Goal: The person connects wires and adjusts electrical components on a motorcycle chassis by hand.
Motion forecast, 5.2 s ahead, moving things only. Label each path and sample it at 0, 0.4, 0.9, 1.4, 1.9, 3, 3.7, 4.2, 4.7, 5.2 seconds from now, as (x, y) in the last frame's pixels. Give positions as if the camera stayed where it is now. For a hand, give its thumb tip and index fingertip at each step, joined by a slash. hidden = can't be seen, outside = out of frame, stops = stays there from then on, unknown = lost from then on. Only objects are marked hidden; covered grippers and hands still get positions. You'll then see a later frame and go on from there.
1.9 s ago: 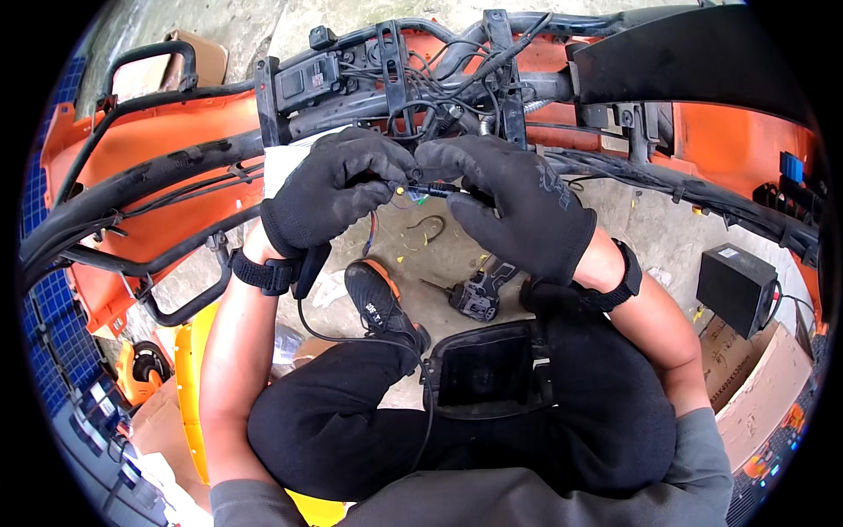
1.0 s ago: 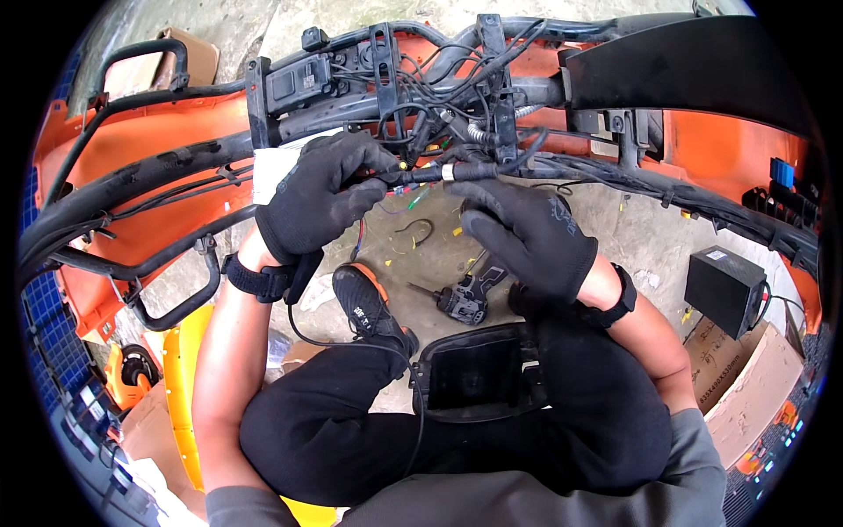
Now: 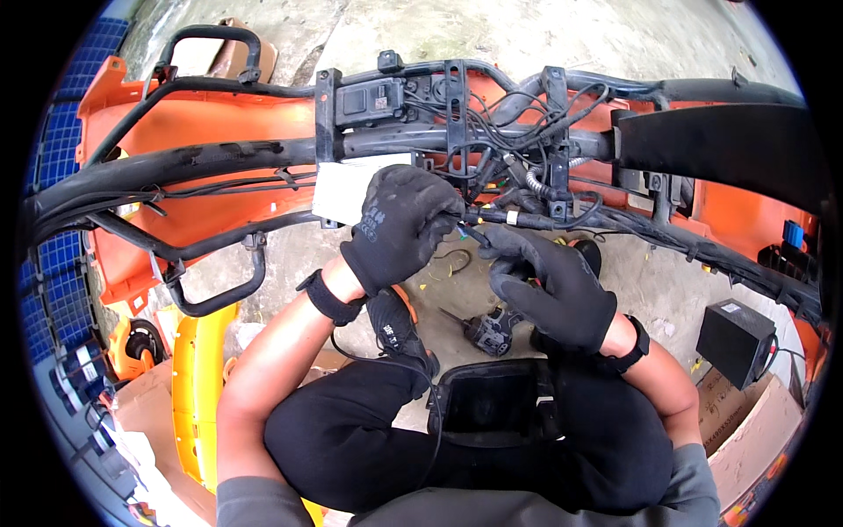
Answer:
thick black cable connector with white label: (511, 217) hidden hidden hidden (485, 215) (485, 219) (477, 219) (476, 219) (475, 217) (513, 227)
left hand: (445, 221)/(453, 206) (448, 228)/(457, 206) (461, 236)/(458, 208) (461, 228)/(459, 208) (461, 222)/(457, 204) (388, 142)/(388, 116) (365, 151)/(372, 149) (368, 137)/(366, 138) (382, 138)/(383, 138) (382, 138)/(382, 136)
right hand: (503, 286)/(487, 234) (499, 281)/(489, 221) (499, 277)/(491, 217) (504, 279)/(496, 204) (506, 277)/(503, 201) (511, 286)/(498, 216) (511, 284)/(496, 213) (511, 285)/(496, 215) (510, 288)/(492, 222) (513, 275)/(501, 252)

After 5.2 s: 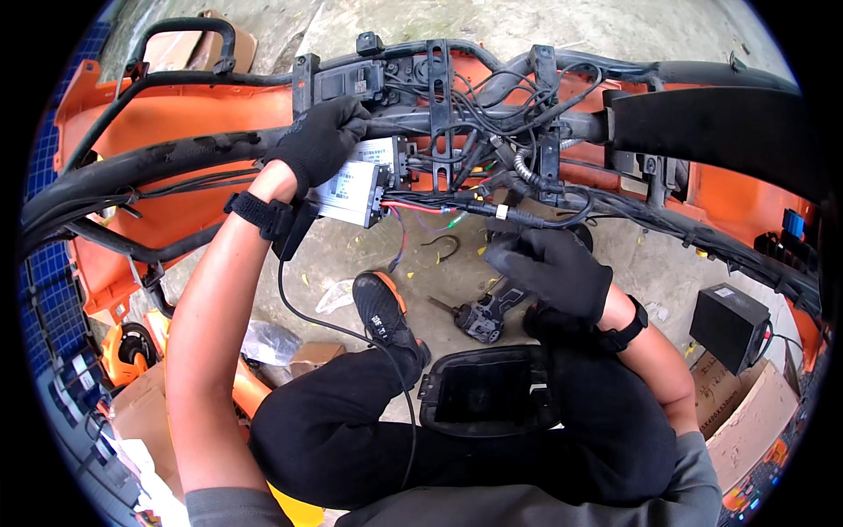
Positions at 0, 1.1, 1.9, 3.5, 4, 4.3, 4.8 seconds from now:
thick black cable connector with white label: (502, 212) (501, 215) (497, 215) (500, 229) stops
black wire bunch with yellow-tipped plug: (448, 199) (448, 199) (463, 199) (465, 220) stops
left hand: (364, 123)/(364, 122) (420, 121)/(421, 117) (452, 207)/(458, 184) (440, 223)/(445, 203) (446, 216)/(446, 203) (448, 215)/(447, 201) (450, 219)/(453, 198)
right hand: (503, 262)/(490, 238) (522, 217)/(503, 207) (520, 219)/(498, 209) (518, 246)/(502, 215) (536, 232)/(508, 220) (576, 207)/(526, 219) (562, 223)/(525, 224)

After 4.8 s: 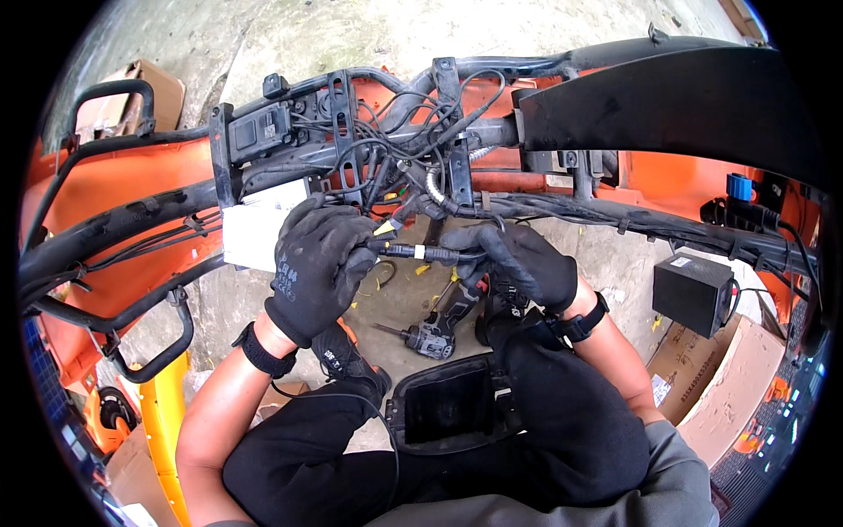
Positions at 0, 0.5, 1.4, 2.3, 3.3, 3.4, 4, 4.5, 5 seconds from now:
black wire bunch with yellow-tipped plug: (386, 245) (385, 242) (390, 243) (388, 239) (396, 237) (393, 237) (386, 238) (382, 239) (364, 235)
thin black cable with green-tipped plug: hidden hidden (453, 114) (453, 114) (419, 145) (416, 150) (416, 145) (410, 150) (405, 163)
right hand: (484, 235)/(449, 241) (506, 241)/(507, 245) (473, 203)/(481, 194) (446, 155)/(444, 150) (400, 121)/(388, 120) (407, 121)/(391, 122) (418, 146)/(395, 131) (422, 164)/(387, 134) (411, 167)/(384, 139)

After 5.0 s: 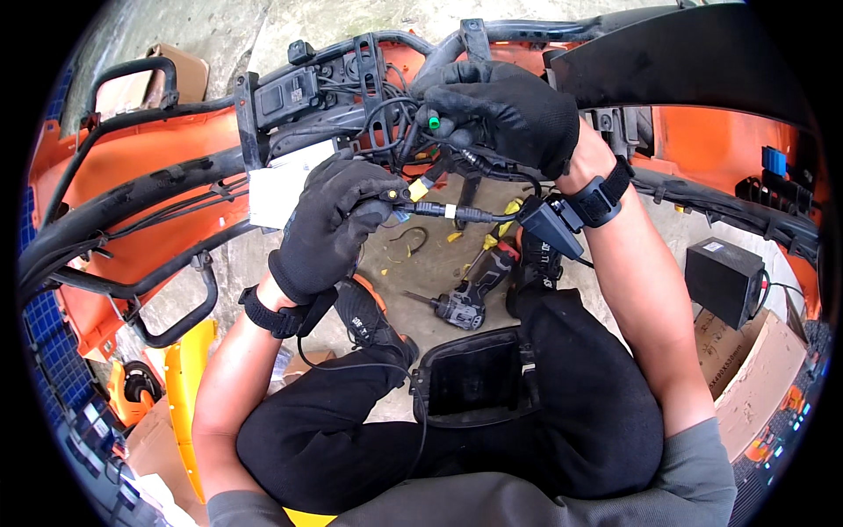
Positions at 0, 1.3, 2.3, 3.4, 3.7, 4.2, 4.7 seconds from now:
black wire bunch with yellow-tipped plug: (393, 195) (383, 187) (382, 186) (375, 193) (374, 195) (374, 198) (389, 197)
thin black cable with green-tipped plug: (433, 123) (437, 107) (442, 97) (440, 100) (441, 102) (445, 107) (452, 115)
right hand: (440, 127)/(412, 100) (447, 121)/(415, 97) (451, 98)/(422, 90) (458, 84)/(428, 87) (451, 89)/(424, 89) (451, 122)/(418, 90) (453, 116)/(422, 91)

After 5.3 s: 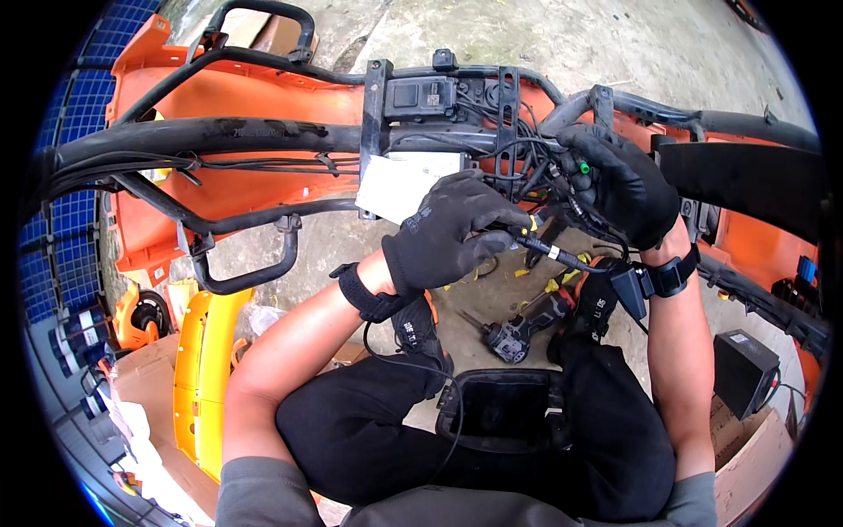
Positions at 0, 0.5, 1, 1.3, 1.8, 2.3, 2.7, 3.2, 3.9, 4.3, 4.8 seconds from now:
thin black cable with green-tipped plug: (584, 167) (579, 149) (593, 139) (592, 143) (592, 145) (593, 145) (592, 146) (604, 155) (603, 156) (590, 146) (588, 144)
right hand: (577, 183)/(563, 143) (593, 146)/(578, 137) (605, 132)/(590, 127) (607, 139)/(595, 132) (605, 144)/(592, 134) (609, 141)/(593, 130) (605, 147)/(594, 139) (630, 137)/(591, 132) (629, 134)/(586, 134) (598, 149)/(589, 139) (603, 149)/(590, 138)

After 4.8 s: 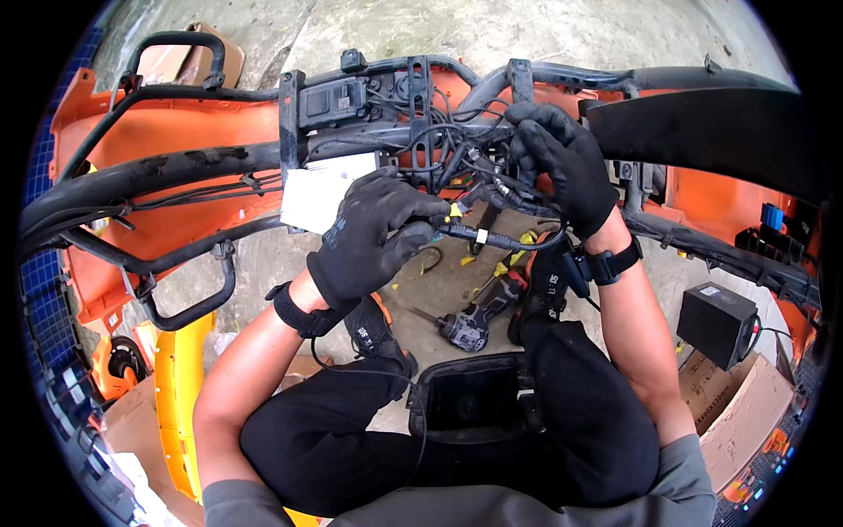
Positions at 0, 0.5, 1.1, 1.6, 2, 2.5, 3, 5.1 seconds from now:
black wire bunch with yellow-tipped plug: (447, 219) (446, 222) (445, 223) (443, 221) (443, 217) (438, 222) (442, 215) (429, 202)
thin black cable with green-tipped plug: (508, 121) (515, 59) (536, 121) (536, 121) (536, 121) (536, 121) hidden (500, 128)
right hand: (524, 124)/(511, 115) (539, 91)/(525, 61) (532, 203)/(532, 169) (507, 209)/(496, 173) (510, 200)/(501, 179) (510, 197)/(502, 177) (505, 116)/(507, 105) (499, 116)/(462, 95)

